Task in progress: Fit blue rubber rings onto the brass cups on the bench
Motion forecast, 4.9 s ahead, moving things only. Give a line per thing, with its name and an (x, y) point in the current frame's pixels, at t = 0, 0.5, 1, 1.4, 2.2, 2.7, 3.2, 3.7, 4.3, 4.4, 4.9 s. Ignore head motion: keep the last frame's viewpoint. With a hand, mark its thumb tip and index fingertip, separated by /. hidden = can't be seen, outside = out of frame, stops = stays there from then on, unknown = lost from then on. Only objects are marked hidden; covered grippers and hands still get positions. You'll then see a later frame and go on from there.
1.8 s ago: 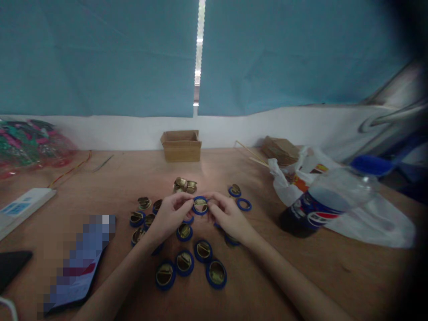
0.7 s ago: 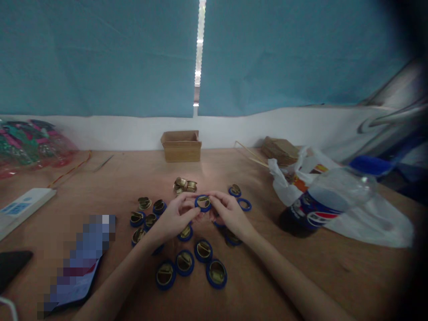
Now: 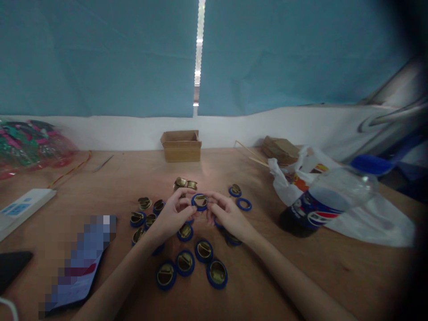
brass cup with blue rubber ring: (200, 202) (199, 200) (187, 191) (186, 190) (187, 192) (189, 193) stops
left hand: (198, 206)/(197, 195) (194, 195)/(197, 195) (194, 196)/(185, 186) (193, 195)/(184, 185) (194, 196)/(185, 187) (196, 198)/(189, 189) stops
right hand: (207, 204)/(197, 196) (209, 206)/(200, 190) (209, 203)/(205, 198) (209, 209)/(207, 208) (208, 211)/(209, 211) (204, 212)/(209, 210) (205, 211)/(209, 210) (204, 211)/(209, 208) (204, 211)/(209, 210) (205, 211)/(209, 210) (207, 208)/(209, 211)

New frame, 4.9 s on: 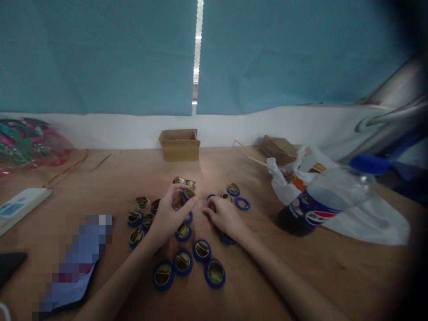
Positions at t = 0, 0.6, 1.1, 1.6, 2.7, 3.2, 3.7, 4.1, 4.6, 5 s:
brass cup with blue rubber ring: (189, 194) (188, 193) (188, 191) (187, 189) (190, 194) (195, 202) (198, 204) stops
thin wire ring: (201, 206) (200, 199) (198, 200) (197, 201) (197, 202) (208, 194) (203, 200) hidden hidden hidden
left hand: (196, 199)/(189, 189) (192, 192)/(188, 187) (190, 189)/(188, 186) (187, 187)/(188, 185) (192, 191)/(191, 188) (203, 211)/(196, 194) (207, 216)/(200, 197) stops
right hand: (206, 207)/(207, 210) (202, 200)/(208, 207) (202, 202)/(208, 209) (202, 203)/(206, 209) (201, 203)/(203, 211) (213, 191)/(211, 199) (207, 198)/(207, 206) (207, 201)/(207, 205) (205, 204)/(206, 208) (204, 204)/(207, 211)

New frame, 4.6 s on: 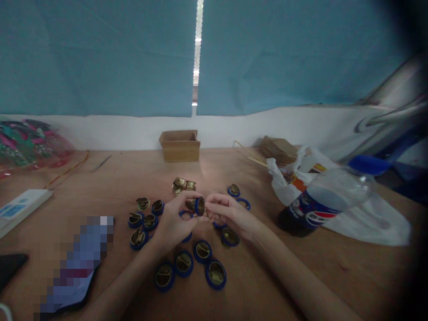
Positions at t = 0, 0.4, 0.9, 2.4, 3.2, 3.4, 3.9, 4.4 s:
left hand: (207, 217)/(202, 198) (206, 219)/(203, 199) (205, 217)/(202, 200) (203, 208)/(202, 198) (205, 214)/(197, 196) (196, 211)/(196, 197) (205, 214)/(202, 200) (202, 215)/(200, 201)
right hand: (206, 204)/(207, 209) (205, 205)/(208, 212) (204, 208)/(206, 212) (204, 199)/(205, 209) (206, 200)/(207, 208) (200, 209)/(201, 213) (204, 200)/(206, 212) (206, 194)/(208, 205)

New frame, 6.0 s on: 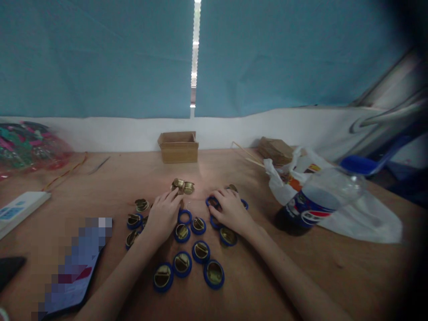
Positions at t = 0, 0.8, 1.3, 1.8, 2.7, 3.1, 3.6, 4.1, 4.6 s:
brass cup: (177, 193) (177, 193) (175, 195) (177, 195) (189, 195) (197, 199) (195, 199) (198, 204) (198, 206)
blue rubber ring: (212, 202) (211, 202) (210, 201) (209, 198) (198, 197) (196, 200) (195, 198) (198, 204) (199, 208)
left hand: (179, 204)/(185, 198) (176, 204)/(185, 196) (179, 203)/(182, 201) (176, 199)/(179, 198) (188, 196)/(191, 202) (190, 197)/(195, 203) (191, 197)/(198, 196) (194, 200)/(201, 202) (194, 202)/(198, 210)
right hand: (212, 205)/(210, 199) (211, 205)/(210, 200) (210, 203)/(208, 196) (210, 202)/(208, 196) (203, 206)/(195, 188) (201, 209)/(195, 189) (205, 203)/(201, 187) (205, 199)/(196, 197) (203, 199)/(198, 201)

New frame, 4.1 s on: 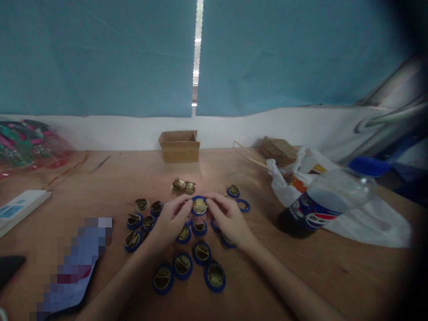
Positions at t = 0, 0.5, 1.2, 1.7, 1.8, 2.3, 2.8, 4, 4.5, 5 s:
brass cup: (199, 206) (200, 209) (202, 203) (201, 203) (202, 202) (200, 205) (191, 198) stops
blue rubber ring: (199, 205) (200, 209) (202, 204) (201, 203) (201, 202) (200, 201) (190, 202) stops
left hand: (195, 201)/(202, 202) (195, 203)/(199, 211) (203, 207)/(207, 205) (204, 210)/(207, 208) (204, 209)/(208, 206) (198, 201)/(203, 199) (199, 205)/(194, 191) (195, 202)/(191, 193) (198, 203)/(194, 194) (199, 205)/(195, 196)
right hand: (207, 199)/(197, 198) (205, 200)/(199, 202) (210, 207)/(200, 191) (210, 207)/(205, 190) (210, 207)/(205, 191) (208, 204)/(202, 200) (229, 187)/(224, 185) (216, 191)/(217, 192) (215, 192)/(221, 193) (215, 193)/(224, 192)

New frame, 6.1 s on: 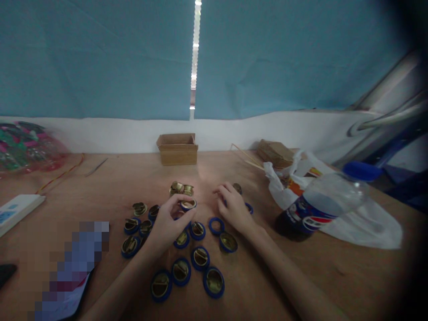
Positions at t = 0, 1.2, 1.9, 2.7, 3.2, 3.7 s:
brass cup: (188, 204) (189, 204) (189, 204) (189, 204) (193, 208) (194, 211)
left hand: (196, 209)/(194, 202) (197, 211)/(194, 203) (196, 210)/(194, 203) (196, 210)/(191, 199) (199, 215)/(191, 197) (198, 219)/(197, 202)
right hand: (222, 197)/(213, 195) (217, 195)/(218, 200) (210, 203)/(219, 207) (213, 205)/(218, 207) (211, 194)/(217, 207) (203, 202)/(202, 212)

